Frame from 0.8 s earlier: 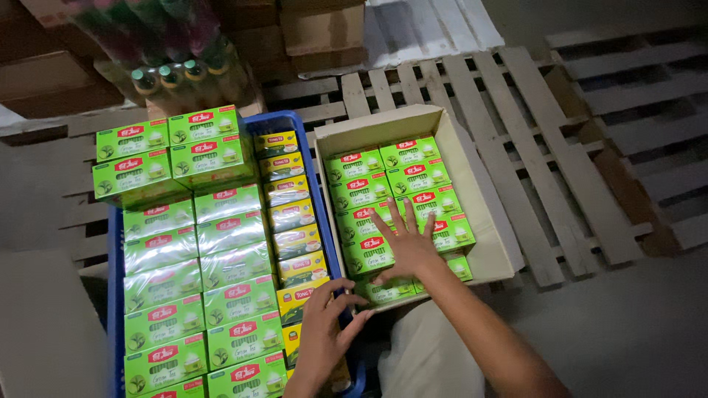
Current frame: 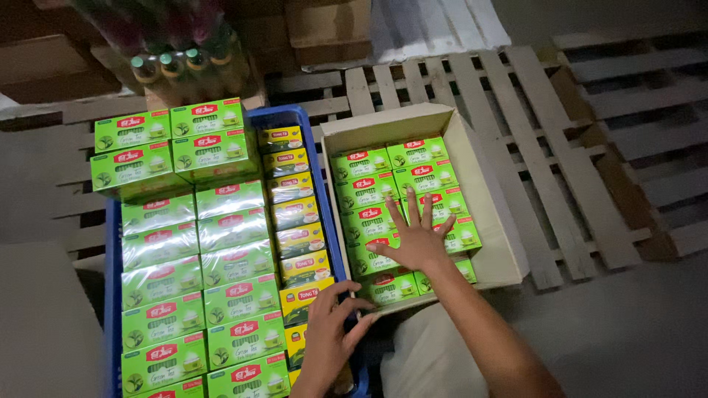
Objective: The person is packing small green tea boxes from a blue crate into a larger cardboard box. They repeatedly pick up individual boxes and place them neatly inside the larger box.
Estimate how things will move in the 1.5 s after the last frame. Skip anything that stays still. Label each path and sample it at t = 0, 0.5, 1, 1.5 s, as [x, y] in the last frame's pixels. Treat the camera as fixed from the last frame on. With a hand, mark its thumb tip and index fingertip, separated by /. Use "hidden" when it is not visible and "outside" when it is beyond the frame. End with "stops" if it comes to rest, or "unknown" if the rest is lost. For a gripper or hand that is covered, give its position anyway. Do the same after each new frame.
right hand: [368, 247]/[389, 197] [357, 263]/[363, 208] [366, 251]/[392, 196] [367, 253]/[395, 191]

